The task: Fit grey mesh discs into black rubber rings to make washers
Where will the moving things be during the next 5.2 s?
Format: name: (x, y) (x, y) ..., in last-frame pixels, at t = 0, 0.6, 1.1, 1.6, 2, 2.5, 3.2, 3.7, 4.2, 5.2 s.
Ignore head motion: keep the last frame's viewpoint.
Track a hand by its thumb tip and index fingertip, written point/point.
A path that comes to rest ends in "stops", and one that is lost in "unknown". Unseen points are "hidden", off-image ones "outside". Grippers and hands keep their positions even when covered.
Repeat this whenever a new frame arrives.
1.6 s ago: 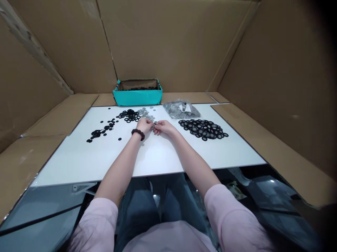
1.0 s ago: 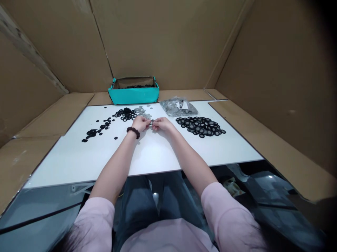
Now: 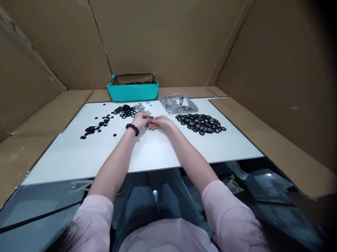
black rubber ring: (151, 120) (151, 120) (151, 119) (151, 120) (151, 119) (152, 118) (151, 119) (152, 121) (153, 116) (153, 113)
grey mesh disc: (150, 120) (151, 120) (151, 119) (151, 120) (151, 119) (152, 118) (151, 119) (152, 121) (153, 116) (153, 114)
right hand: (151, 121)/(150, 122) (151, 120)/(152, 121) (150, 119)/(151, 119) (149, 123)/(153, 124) (149, 122)/(152, 122) (153, 119)/(154, 122) (150, 120)/(153, 120) (151, 121)/(154, 122) (153, 117)/(155, 118) (150, 117)/(154, 116)

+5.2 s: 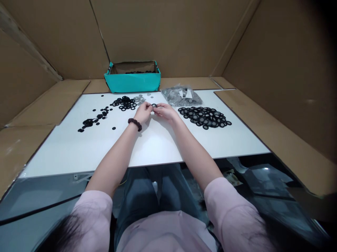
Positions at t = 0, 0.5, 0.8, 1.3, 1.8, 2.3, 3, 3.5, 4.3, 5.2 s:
black rubber ring: (154, 106) (153, 105) (151, 105) (150, 106) (150, 107) (151, 105) (150, 105) (150, 107) (150, 108) (175, 99)
grey mesh disc: (154, 106) (153, 106) (151, 106) (150, 106) (150, 108) (151, 106) (150, 106) (150, 107) (150, 108) (175, 99)
left hand: (151, 107)/(151, 108) (150, 105)/(151, 106) (149, 106)/(150, 107) (151, 108)/(151, 108) (150, 107)/(150, 109) (151, 107)/(151, 110) (149, 106)/(150, 106) (151, 108)/(151, 109) (153, 110)/(153, 110) (130, 106)/(131, 105)
right hand: (150, 110)/(155, 109) (150, 106)/(154, 106) (149, 108)/(153, 108) (152, 107)/(153, 108) (153, 107)/(154, 109) (151, 106)/(154, 106) (151, 106)/(152, 107) (152, 107)/(151, 106) (152, 108)/(150, 107) (176, 97)/(171, 99)

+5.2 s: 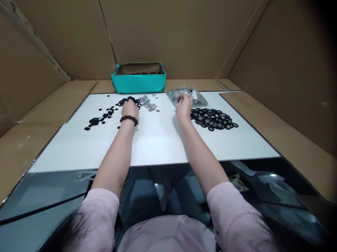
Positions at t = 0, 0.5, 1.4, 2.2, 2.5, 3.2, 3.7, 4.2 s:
black rubber ring: hidden hidden hidden (120, 102) (133, 98) (151, 101) (149, 99) (153, 106)
left hand: (135, 106)/(136, 105) (128, 110)/(128, 105) (126, 107)/(124, 102) (121, 104)/(122, 103) (132, 100)/(134, 98) (149, 101)/(151, 101) (150, 100)/(149, 101) (153, 105)/(153, 106)
right hand: (181, 98)/(176, 99) (182, 103)/(179, 103) (158, 108)/(156, 108) (162, 106)/(161, 105) (161, 106)/(161, 104) (156, 107)/(158, 106) (156, 108)/(157, 106) (154, 109)/(156, 106)

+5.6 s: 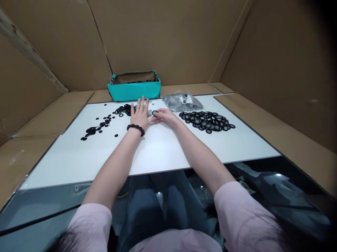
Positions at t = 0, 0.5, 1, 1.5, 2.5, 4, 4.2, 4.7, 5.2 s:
left hand: (154, 115)/(148, 99) (156, 114)/(148, 103) (149, 107)/(147, 114) (151, 112)/(147, 104) (148, 110)/(149, 109) (150, 115)/(150, 117) stops

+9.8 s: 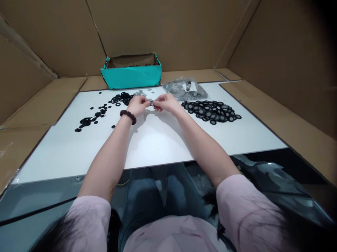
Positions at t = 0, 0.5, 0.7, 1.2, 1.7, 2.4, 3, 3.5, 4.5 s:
black rubber ring: (152, 103) (152, 103) (151, 104) (151, 110) (150, 106) (151, 108) (152, 106) stops
grey mesh disc: (152, 103) (152, 104) (151, 104) (151, 110) (150, 106) (151, 108) (152, 106) stops
right hand: (150, 104)/(153, 105) (149, 106)/(153, 106) (148, 106)/(152, 107) (148, 113)/(152, 111) (150, 106)/(152, 108) (147, 110)/(152, 108) (151, 109)/(153, 108) (149, 105)/(152, 104) (150, 108)/(155, 107)

